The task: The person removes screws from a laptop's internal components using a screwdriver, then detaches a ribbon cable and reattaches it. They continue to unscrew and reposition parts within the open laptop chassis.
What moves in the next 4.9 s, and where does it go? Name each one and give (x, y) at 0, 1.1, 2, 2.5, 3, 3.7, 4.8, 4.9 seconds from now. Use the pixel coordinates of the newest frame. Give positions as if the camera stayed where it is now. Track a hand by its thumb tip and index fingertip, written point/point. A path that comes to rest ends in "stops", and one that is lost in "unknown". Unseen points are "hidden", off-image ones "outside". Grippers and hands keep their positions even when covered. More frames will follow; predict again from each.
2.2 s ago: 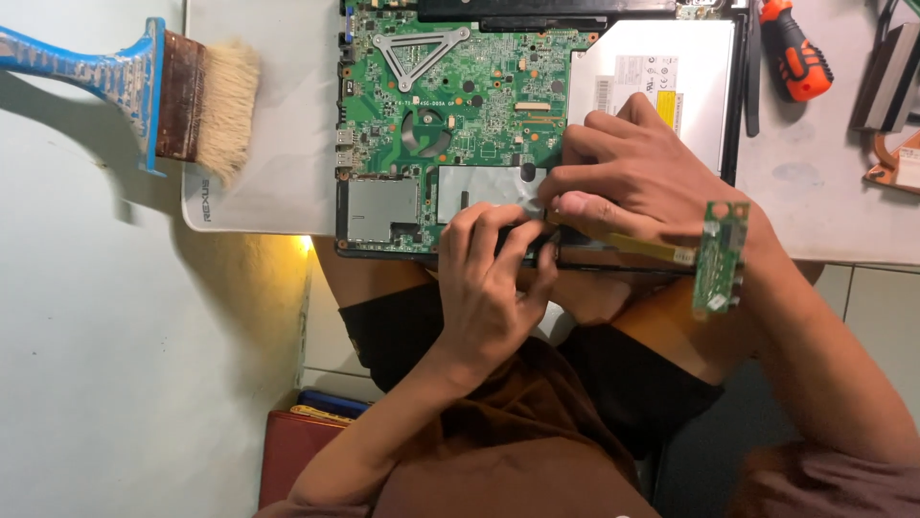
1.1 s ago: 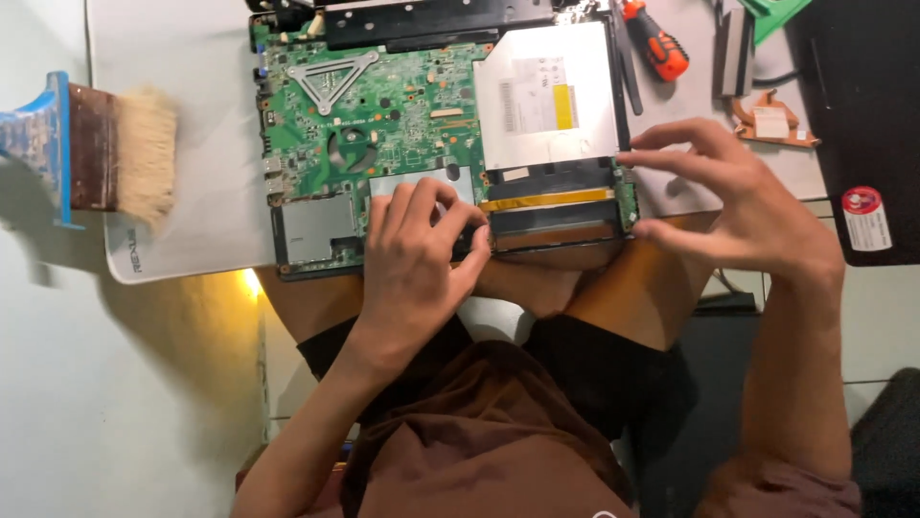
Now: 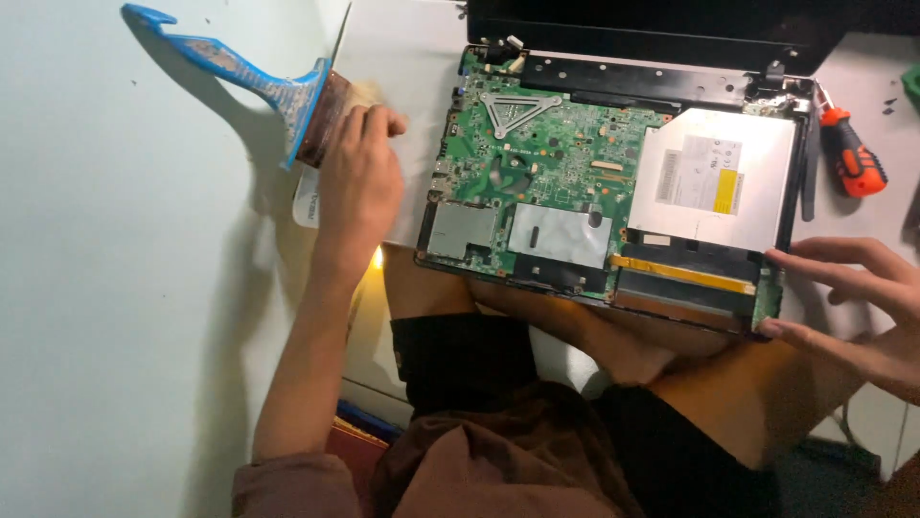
orange and black screwdriver: (848, 148) (848, 148) (840, 185) outside outside (919, 203) outside outside
small green circuit board with orange ribbon cable: (769, 295) (776, 336) (756, 331) (755, 326) (751, 327) (750, 327) (758, 324) (758, 324)
left hand: (385, 149)/(399, 129) (739, 360)/(796, 316) (688, 331)/(742, 311) (690, 329)/(747, 312) (684, 330)/(743, 315) (694, 329)/(738, 318) (850, 169)/(881, 134) (862, 170)/(881, 148)
right hand: (781, 346)/(773, 258) (877, 198)/(871, 191) (827, 205)/(854, 182) (916, 223)/outside (905, 226)/outside (897, 221)/outside outside outside

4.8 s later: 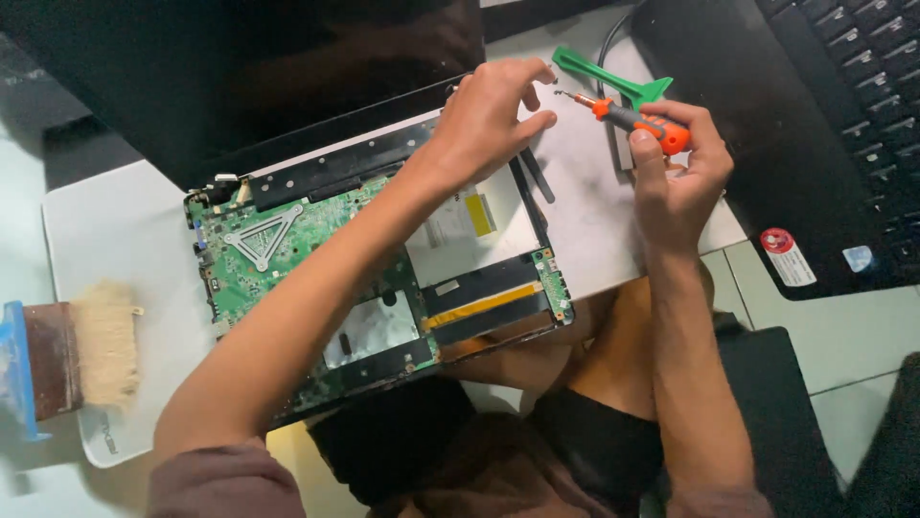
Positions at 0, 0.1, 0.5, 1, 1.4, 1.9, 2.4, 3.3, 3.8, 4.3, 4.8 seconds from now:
orange and black screwdriver: (632, 121) (633, 121) (641, 121) (643, 129) (625, 138) (625, 140) (618, 147) (611, 142) (608, 142) (605, 148) (604, 159)
tiny black screw: (556, 92) (564, 92) (572, 96) (575, 105) (549, 121) (551, 129) (552, 133) (542, 133) (533, 132) (528, 135) (528, 155)
left hand: (545, 118)/(547, 79) (555, 113)/(556, 90) (529, 102)/(537, 95) (539, 108)/(555, 83) (551, 143)/(547, 122) (544, 137)/(549, 130) (541, 139)/(546, 137) (533, 139)/(541, 135) (533, 139)/(552, 101) (518, 134)/(536, 113) (508, 123)/(532, 126)
right hand: (638, 143)/(644, 116) (642, 144)/(645, 115) (649, 146)/(653, 119) (652, 147)/(654, 122) (633, 157)/(635, 132) (640, 158)/(641, 133) (629, 167)/(628, 136) (632, 138)/(623, 134) (632, 140)/(623, 133) (637, 137)/(622, 142) (650, 133)/(624, 151)

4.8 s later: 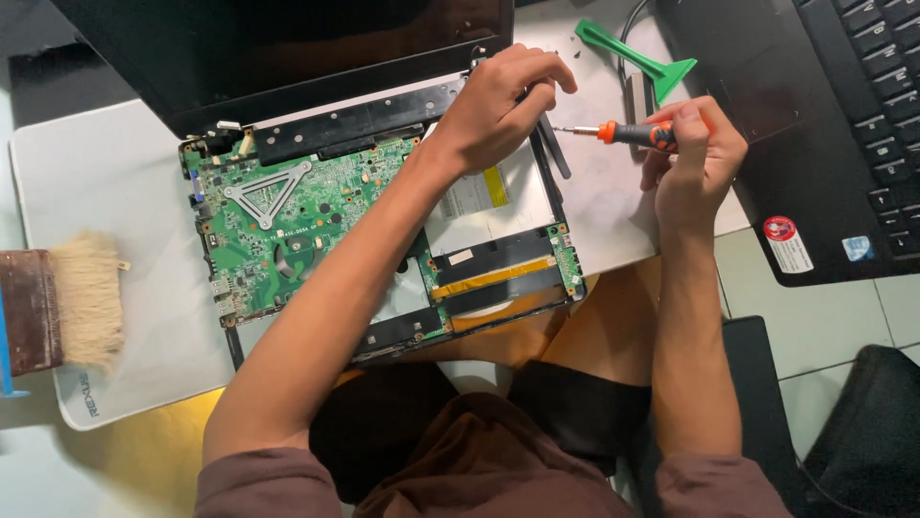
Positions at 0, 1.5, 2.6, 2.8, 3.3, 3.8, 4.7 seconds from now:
orange and black screwdriver: (635, 135) (628, 191) (596, 210) (595, 206) (614, 202) (603, 199) (593, 177)
tiny black screw: (556, 128) (566, 227) hidden hidden hidden hidden hidden
left hand: (545, 91)/(566, 97) (558, 228)/(555, 189) (563, 231)/(561, 190) (562, 231)/(559, 191) (564, 231)/(559, 188) (566, 228)/(568, 189) (578, 218)/(591, 189)
right hand: (685, 111)/(654, 129) (632, 147)/(634, 161) (579, 214)/(593, 198) (580, 209)/(595, 197) (577, 188)/(643, 188) (576, 190)/(605, 165) (571, 153)/(626, 145)

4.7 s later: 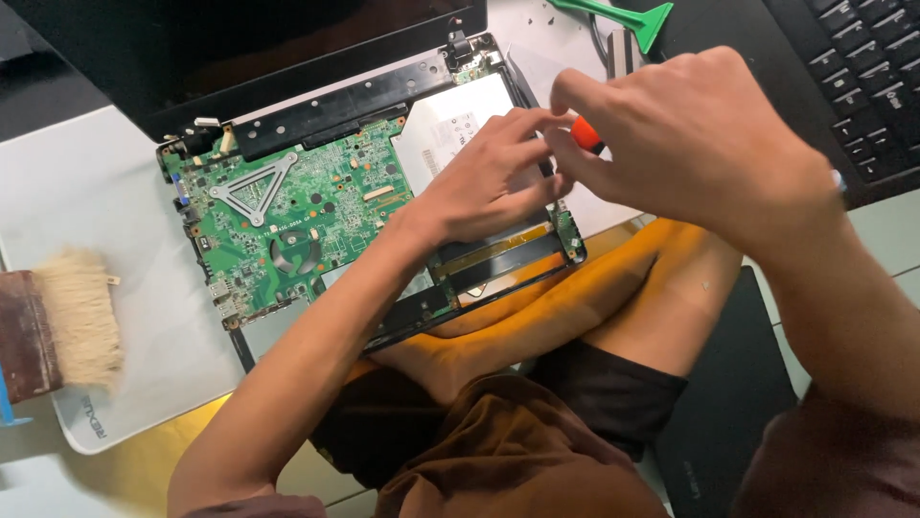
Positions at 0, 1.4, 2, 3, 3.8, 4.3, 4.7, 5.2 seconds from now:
orange and black screwdriver: (581, 140) (591, 140) (573, 142) (574, 149) (568, 166) (565, 175) stops
left hand: (569, 183)/(576, 156) (575, 192)/(579, 162) (561, 188)/(582, 167) (559, 176)/(573, 182) (567, 201)/(581, 178) (529, 175)/(567, 156) (522, 171)/(556, 146) (515, 167)/(552, 142)
right hand: (557, 119)/(609, 105) (543, 132)/(644, 138) (542, 170)/(605, 98) (580, 160)/(608, 134) (547, 150)/(637, 180) (592, 163)/(580, 141) (576, 170)/(594, 151) (574, 159)/(596, 146)

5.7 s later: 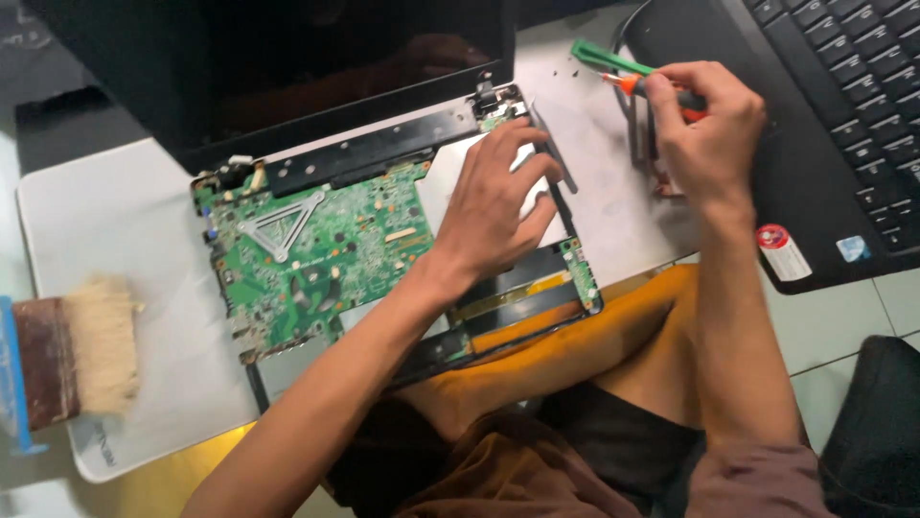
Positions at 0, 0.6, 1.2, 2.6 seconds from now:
orange and black screwdriver: (658, 91) (641, 105) (641, 100) (660, 111)
left hand: (541, 196)/(550, 185) (547, 204)/(552, 183) (549, 203)/(553, 183) (577, 83)/(570, 57)
right hand: (659, 80)/(659, 75) (633, 94)/(636, 90) (630, 90)/(636, 85) (654, 102)/(655, 95)

